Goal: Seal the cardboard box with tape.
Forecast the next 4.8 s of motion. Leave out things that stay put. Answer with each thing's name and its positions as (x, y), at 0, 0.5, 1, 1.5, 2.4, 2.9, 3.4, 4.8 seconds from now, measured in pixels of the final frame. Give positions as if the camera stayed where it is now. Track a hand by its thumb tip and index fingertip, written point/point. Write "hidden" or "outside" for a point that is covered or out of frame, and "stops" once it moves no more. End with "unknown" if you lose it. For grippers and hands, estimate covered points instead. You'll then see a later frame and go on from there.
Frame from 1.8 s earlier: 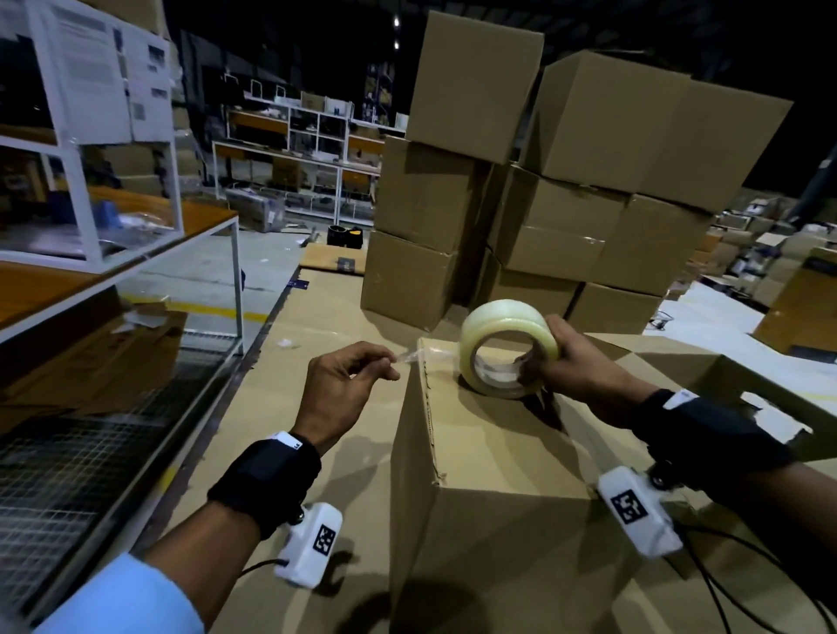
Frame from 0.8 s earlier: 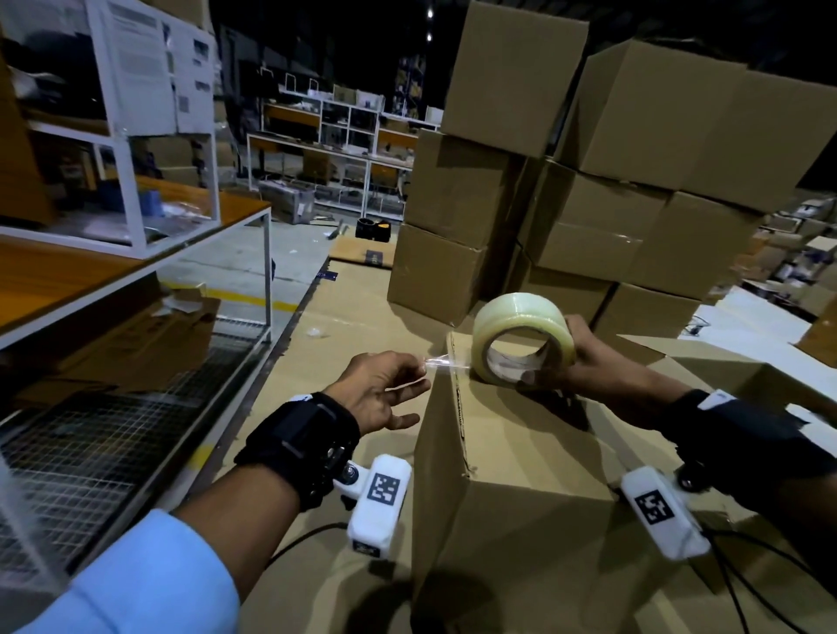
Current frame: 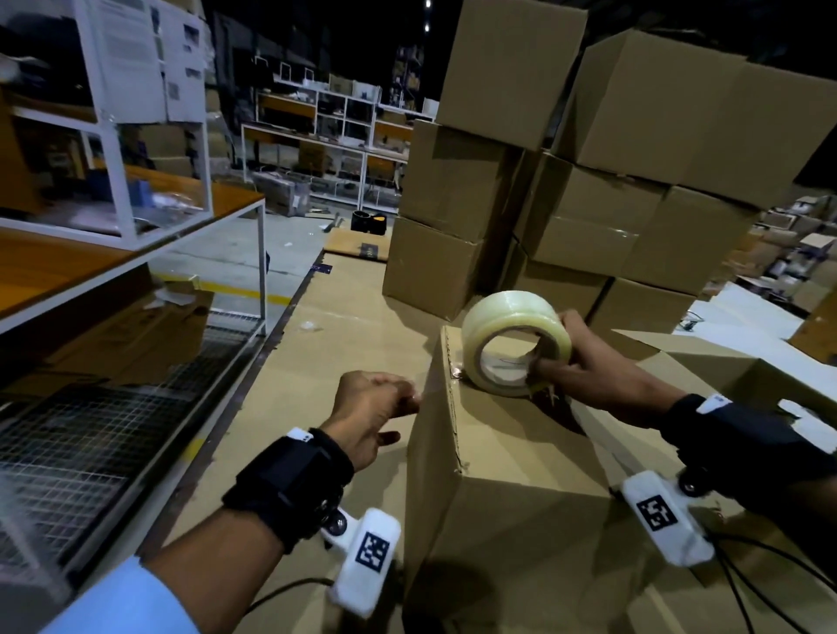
roll of clear packing tape: (514, 342) (523, 344) (523, 346) (524, 345) (524, 345) (525, 346) (523, 346) (583, 357)
left hand: (413, 388)/(415, 382) (417, 389)/(420, 384) (423, 400)/(427, 399) (434, 409)/(433, 406) (489, 410)/(451, 346) (486, 418)/(428, 372) (507, 411)/(464, 351) (504, 419)/(486, 367)
right hand: (534, 367)/(534, 336) (542, 367)/(536, 337) (541, 372)/(534, 342) (540, 375)/(533, 344) (540, 378)/(533, 343) (543, 377)/(533, 344) (538, 374)/(538, 344) (605, 365)/(597, 339)

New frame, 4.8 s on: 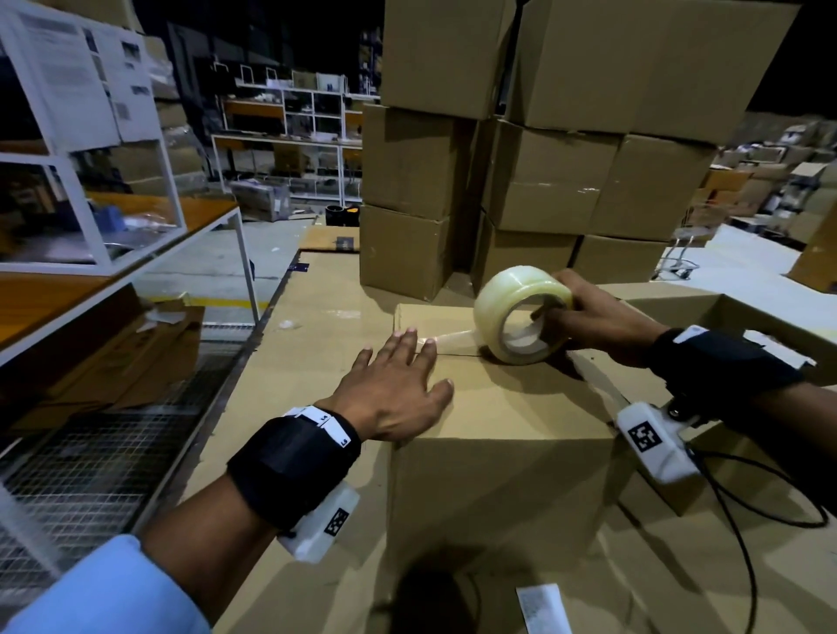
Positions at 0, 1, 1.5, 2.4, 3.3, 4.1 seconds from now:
roll of clear packing tape: (523, 315) (532, 317) (550, 318) (567, 320) (543, 315) (563, 318)
cardboard box with closed flaps: (500, 434) (508, 438) (506, 439) (507, 440) (473, 434) (470, 432)
left hand: (448, 383)/(434, 338) (467, 383)/(438, 336) (464, 384)/(438, 337) (462, 383)/(439, 336) (437, 377)/(401, 332) (437, 375)/(401, 332)
right hand: (542, 320)/(534, 296) (547, 326)/(547, 341) (561, 324)/(563, 329) (580, 331)/(580, 328) (551, 332)/(550, 328) (562, 333)/(562, 330)

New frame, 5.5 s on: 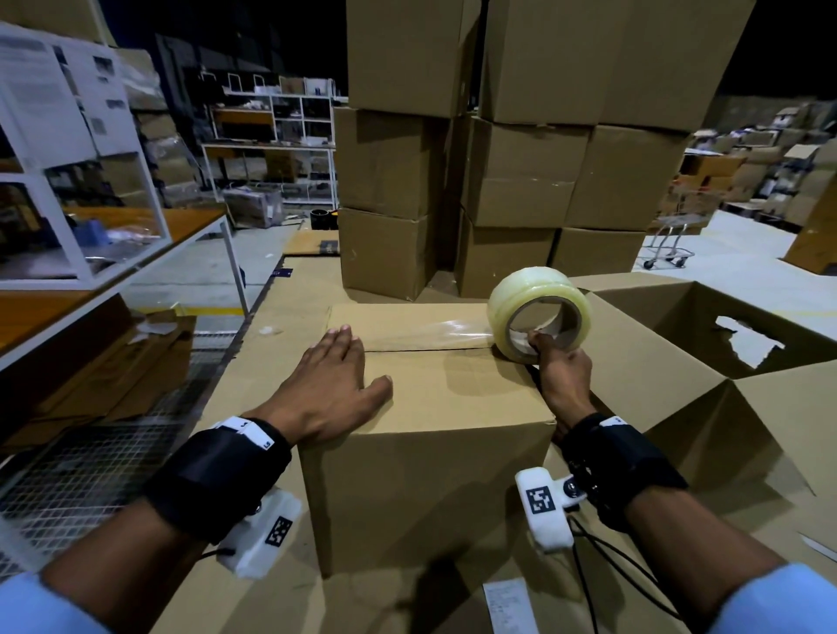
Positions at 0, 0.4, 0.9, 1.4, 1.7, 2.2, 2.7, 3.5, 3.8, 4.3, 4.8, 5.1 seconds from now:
roll of clear packing tape: (539, 315) (552, 319) (554, 320) (559, 325) (558, 323) (566, 344) (564, 354) (568, 356) (569, 356) (569, 369) (542, 373) (529, 374)
left hand: (388, 376)/(358, 332) (386, 376)/(357, 333) (390, 375)/(369, 334) (414, 377)/(375, 335) (412, 379)/(385, 335) (412, 378)/(389, 334) (437, 383)/(413, 340) (491, 386)/(483, 343) (554, 397)/(505, 339) (558, 397)/(527, 350) (536, 393)/(504, 349) (520, 388)/(493, 349)
right hand: (534, 331)/(534, 332) (536, 338)/(538, 340) (527, 339)/(529, 346) (538, 342)/(542, 346) (531, 334)/(524, 343) (533, 360)/(535, 365) (525, 366)/(520, 375) (530, 372)/(520, 381) (530, 369)/(521, 378) (524, 385)/(516, 388) (494, 388)/(485, 388) (484, 387)/(479, 386)

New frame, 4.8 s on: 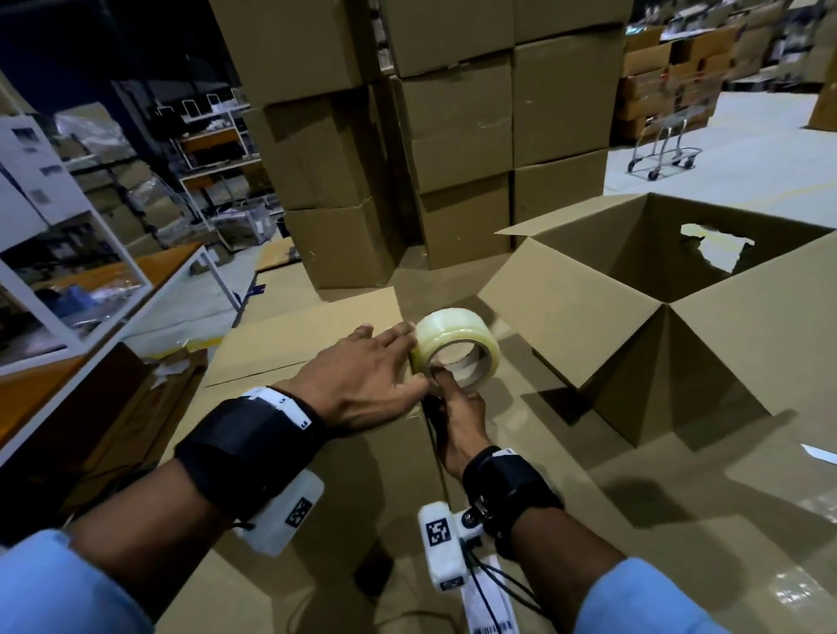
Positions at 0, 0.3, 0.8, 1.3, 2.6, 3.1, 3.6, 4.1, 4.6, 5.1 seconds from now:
roll of clear packing tape: (454, 349) (447, 351) (448, 367) (447, 372) (444, 372) (446, 384) stops
left hand: (436, 376)/(419, 330) (422, 373)/(409, 333) (423, 373)/(415, 340) (424, 375)/(415, 345) (420, 373)/(410, 342) (423, 371)/(411, 341) (416, 372)/(412, 338) (433, 377)/(400, 329) (444, 390)/(421, 339) (527, 420)/(504, 368)
right hand: (428, 370)/(425, 371) (423, 371)/(424, 369) (431, 382)/(435, 379) (431, 380)/(436, 382) (435, 386)/(449, 377) (439, 395)/(458, 389) (454, 397)/(473, 391) (503, 417)/(517, 393) (710, 473)/(709, 451) (823, 490)/(817, 471)

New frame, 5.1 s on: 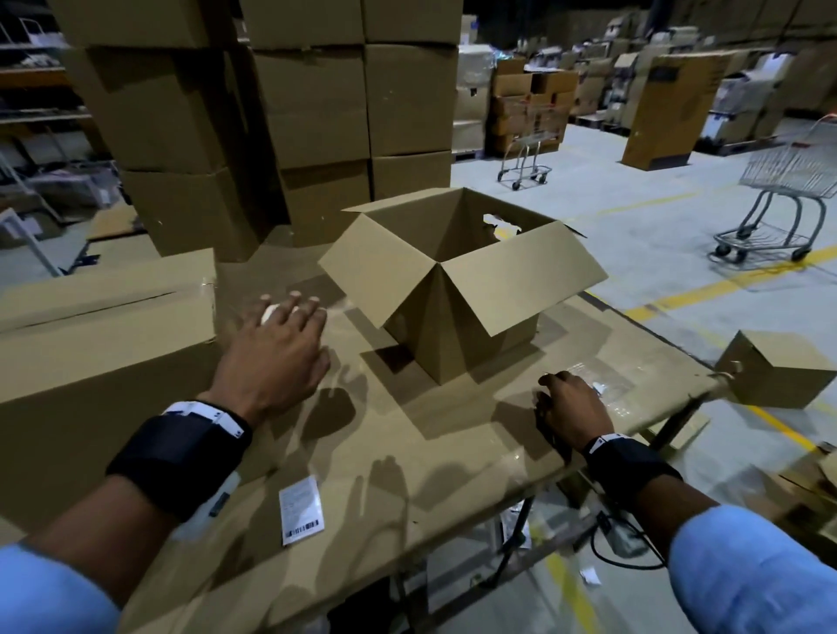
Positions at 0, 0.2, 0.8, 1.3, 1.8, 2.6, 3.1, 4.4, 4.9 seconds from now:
small white-handled cutter blade: (596, 388) (553, 378) (552, 382) (536, 389) (459, 415) (352, 375) (292, 326) (248, 320) (246, 320)
left hand: (325, 347)/(314, 310) (405, 376)/(396, 338) (517, 408)/(512, 374) (497, 413)/(489, 378) (443, 418)/(433, 379) (311, 374)/(313, 334) (258, 325)/(241, 259) (253, 313)/(232, 298) (251, 315)/(224, 331)
right hand: (541, 396)/(542, 385) (553, 400)/(555, 395) (586, 396)/(580, 398) (576, 397)/(558, 395) (494, 433)/(491, 418) (355, 385)/(351, 369) (284, 342)/(289, 345) (246, 322)/(245, 322) (245, 323)/(245, 329)

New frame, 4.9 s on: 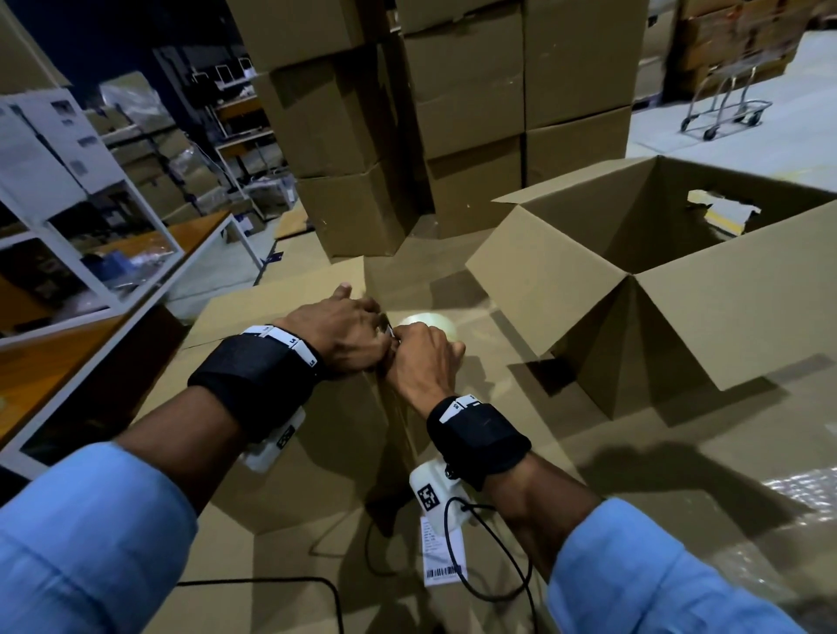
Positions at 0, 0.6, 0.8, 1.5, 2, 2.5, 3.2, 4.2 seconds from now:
roll of clear packing tape: (428, 331) (428, 331) (428, 331) (428, 331) (428, 331) (428, 331) (504, 425) (538, 463)
small white-handled cutter blade: (391, 333) (393, 358) (406, 349) (391, 324) (420, 350) (487, 374) (533, 397) (633, 446)
left hand: (395, 339)/(371, 347) (391, 335)/(363, 349) (391, 337)/(360, 353) (396, 341)/(370, 346) (390, 337)/(359, 346) (407, 377)/(372, 338) (502, 439)/(482, 390) (573, 494)/(549, 458)
right hand: (390, 341)/(390, 346) (401, 365)/(394, 381) (412, 355)/(402, 368) (391, 326)/(394, 339) (427, 364)/(422, 362) (498, 380)/(496, 386) (543, 407)/(547, 412) (649, 459)/(648, 457)

